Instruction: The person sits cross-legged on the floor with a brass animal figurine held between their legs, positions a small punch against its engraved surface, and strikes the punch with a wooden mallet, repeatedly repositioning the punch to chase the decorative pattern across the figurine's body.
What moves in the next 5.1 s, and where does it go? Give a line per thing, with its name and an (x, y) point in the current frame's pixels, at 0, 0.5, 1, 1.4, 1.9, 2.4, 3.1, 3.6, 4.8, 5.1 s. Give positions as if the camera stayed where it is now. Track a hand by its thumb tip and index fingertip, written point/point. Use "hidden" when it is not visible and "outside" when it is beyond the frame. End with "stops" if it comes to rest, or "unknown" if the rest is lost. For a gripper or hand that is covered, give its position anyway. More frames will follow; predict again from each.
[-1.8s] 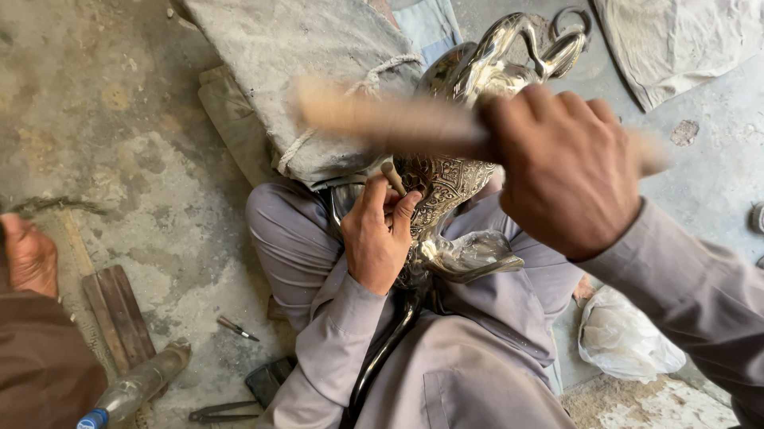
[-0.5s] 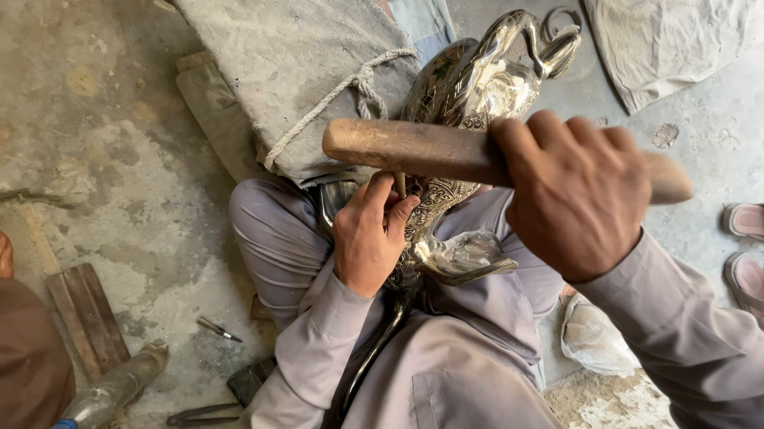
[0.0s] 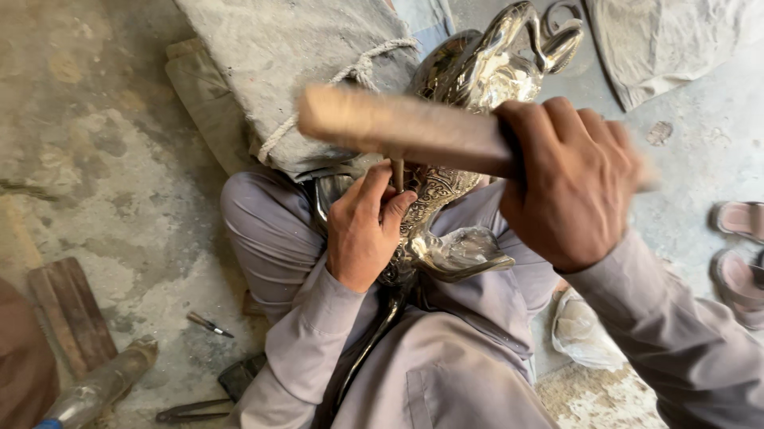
wooden mallet stick: (472, 139) (463, 110) (463, 100) (463, 121) (485, 149) (479, 168) (491, 159) (455, 151) (413, 139) (440, 177)
small metal punch: (398, 178) (398, 176) (397, 175) (375, 183) (387, 191) (386, 197) (381, 193) (383, 191) (385, 198) (384, 199)
left hand: (414, 193)/(396, 163) (415, 194)/(398, 167) (412, 195)/(397, 164) (397, 194)/(376, 181) (406, 197)/(385, 190) (403, 199)/(383, 196) (401, 200)/(377, 198) (405, 201)/(385, 192) (405, 211)/(389, 198) (387, 201)/(372, 190)
right hand: (517, 152)/(512, 119) (514, 154)/(516, 126) (510, 152)/(509, 119) (511, 178)/(521, 135) (475, 141)/(492, 123) (481, 143)/(495, 132) (488, 146)/(502, 137) (477, 137)/(500, 126) (462, 162)/(484, 142) (489, 179)/(505, 146)

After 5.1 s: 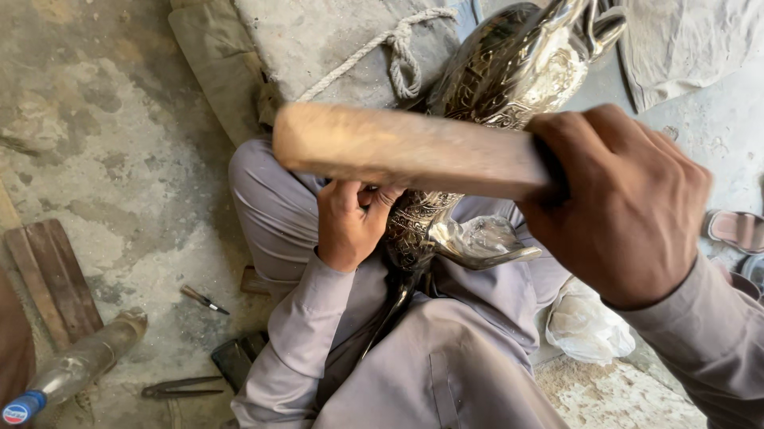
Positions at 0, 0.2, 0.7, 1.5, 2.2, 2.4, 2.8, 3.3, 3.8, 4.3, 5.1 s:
wooden mallet stick: (472, 160) (492, 125) (468, 163) (668, 42) (541, 193) (552, 199) (656, 205) (645, 238) (552, 223) (549, 246) (612, 223)
small metal punch: (403, 179) (402, 180) (401, 164) (398, 137) (353, 289) (345, 296) (418, 290) (368, 112) (306, 174) (383, 171) (470, 165)
engraved brass animal figurine: (472, 116) (472, 116) (472, 116) (472, 116) (472, 116) (467, 140) (526, 144) (547, 161) (505, 175) (532, 170) (597, 160)
left hand: (406, 182)/(391, 170) (418, 195)/(407, 176) (432, 199)/(427, 179) (419, 149)/(405, 128) (370, 292)/(362, 273) (359, 293)/(352, 276) (433, 296)/(424, 275) (411, 124)/(375, 106) (339, 188)/(314, 180) (409, 185)/(379, 171) (502, 187)/(473, 163)
right hand: (523, 165)/(545, 132) (523, 188)/(561, 139) (526, 164)/(531, 131) (643, 149)/(635, 142) (509, 276)/(522, 230) (492, 259)/(515, 232) (552, 243)/(574, 230) (522, 271)/(554, 259) (491, 284)/(498, 271) (513, 301)/(517, 283) (552, 276)/(575, 259)

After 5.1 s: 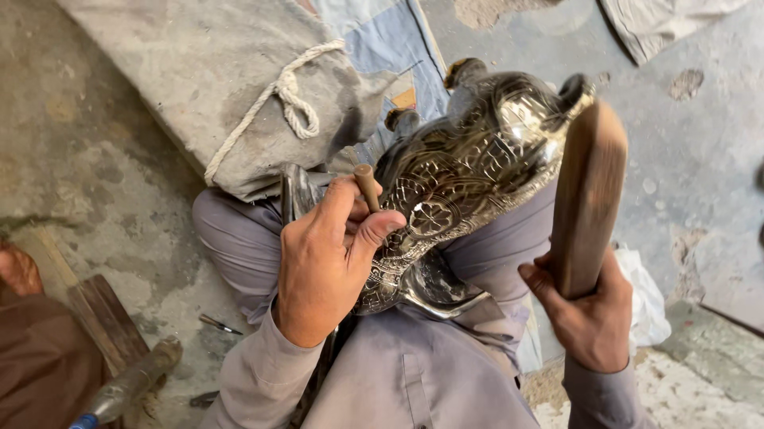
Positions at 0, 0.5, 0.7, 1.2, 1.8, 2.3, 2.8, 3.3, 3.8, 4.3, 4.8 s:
wooden mallet stick: (587, 209) (615, 160) (581, 150) (562, 176) (545, 258) (606, 257) (591, 274) (534, 261) (615, 245) (588, 246) (567, 251)
small metal punch: (370, 194) (402, 195) (401, 198) (428, 199) (469, 204) (473, 228) (475, 238) (467, 228) (462, 211) (472, 219) (469, 220)
left hand: (403, 212)/(377, 190) (421, 217)/(406, 169) (421, 217)/(404, 178) (430, 225)/(427, 186) (439, 226)/(463, 199) (434, 234)/(479, 220) (438, 240)/(461, 231) (421, 238)/(451, 220) (433, 228)/(459, 200) (431, 228)/(455, 213) (433, 231)/(455, 214)
right hand: (526, 274)/(553, 252) (552, 230)/(597, 203) (559, 216)/(616, 170) (579, 234)/(605, 199) (534, 284)/(565, 266) (540, 285)/(569, 270) (518, 281)/(548, 268) (519, 286)/(542, 267) (548, 272)/(598, 246) (554, 267)/(585, 243) (551, 280)/(577, 256)

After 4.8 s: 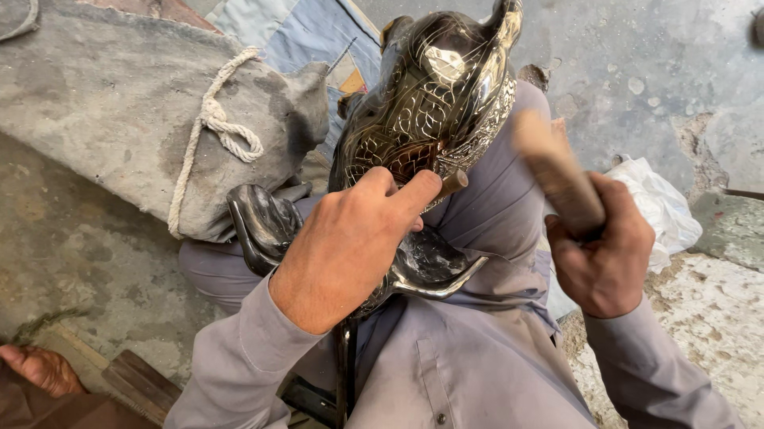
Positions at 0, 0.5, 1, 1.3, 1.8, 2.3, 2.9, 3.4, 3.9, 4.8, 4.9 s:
wooden mallet stick: (563, 185) (543, 189) (656, 125) (546, 183) (683, 97) (618, 121) (596, 124) (705, 69) (618, 109) (637, 90) (568, 152)
small metal punch: (445, 189) (442, 181) (437, 175) (435, 177) (434, 175) (432, 172) (429, 173) (429, 174) (425, 173) (430, 176) (427, 179)
left hand: (412, 213)/(429, 188) (411, 211)/(423, 183) (413, 209)/(418, 181) (410, 208)/(413, 182) stops
right hand: (556, 220)/(574, 186) (562, 212)/(581, 177) (582, 207)/(616, 161) (577, 209)/(601, 161) (588, 199)/(626, 147) (586, 196)/(606, 147) (586, 182)/(601, 136) (593, 182)/(638, 126) (600, 185)/(616, 134) (598, 174)/(625, 122) (605, 167)/(619, 119)

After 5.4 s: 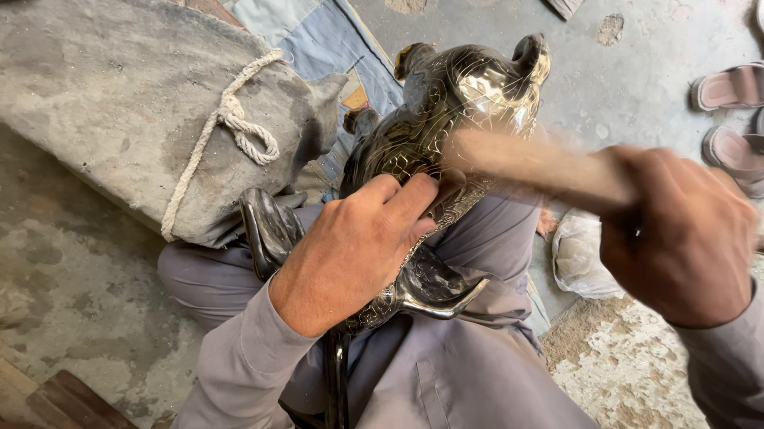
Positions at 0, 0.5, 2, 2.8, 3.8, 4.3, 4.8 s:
wooden mallet stick: (567, 176) (594, 145) (651, 90) (648, 99) (630, 98) (594, 127) (603, 123)
small metal punch: (443, 194) (432, 191) (432, 185) (437, 180) stops
right hand: (596, 198)/(629, 142) (590, 196)/(606, 151) (620, 178)/(632, 127) (650, 149)/(672, 85) (644, 148)/(635, 88) (644, 151)/(635, 90) (651, 155)/(643, 97)

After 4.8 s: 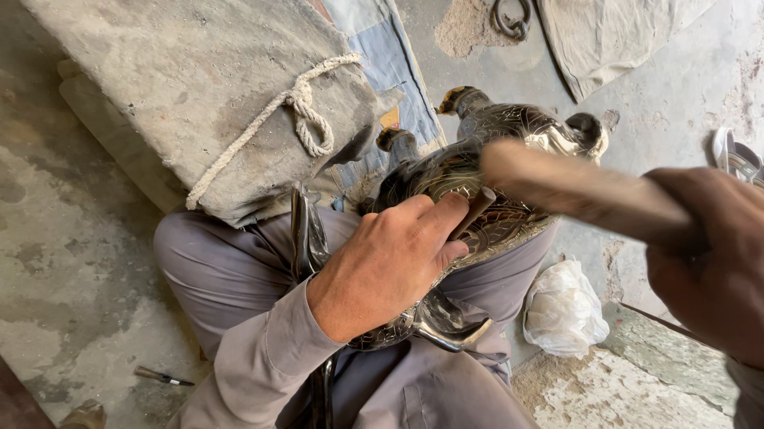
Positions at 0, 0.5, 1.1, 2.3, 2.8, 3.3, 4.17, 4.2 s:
wooden mallet stick: (615, 199) (617, 217) (582, 245) (602, 194) (624, 152) (533, 197) (519, 212) (506, 236)
small metal punch: (474, 211) (469, 210) (483, 238) (427, 250) (418, 253) stops
left hand: (465, 250)/(458, 210) (466, 249)/(461, 210) (452, 259)/(465, 237) (430, 275)/(441, 235) (415, 270)/(427, 242) (414, 272)/(428, 238) (404, 263)/(426, 241) (405, 264)/(428, 241)
right hand: (650, 236)/(654, 186) (654, 247)/(662, 198) (592, 266)/(616, 244) (583, 278)/(620, 233) (564, 244)/(573, 207) (546, 235)/(560, 210) (546, 250)/(552, 224) (547, 247)/(553, 222)

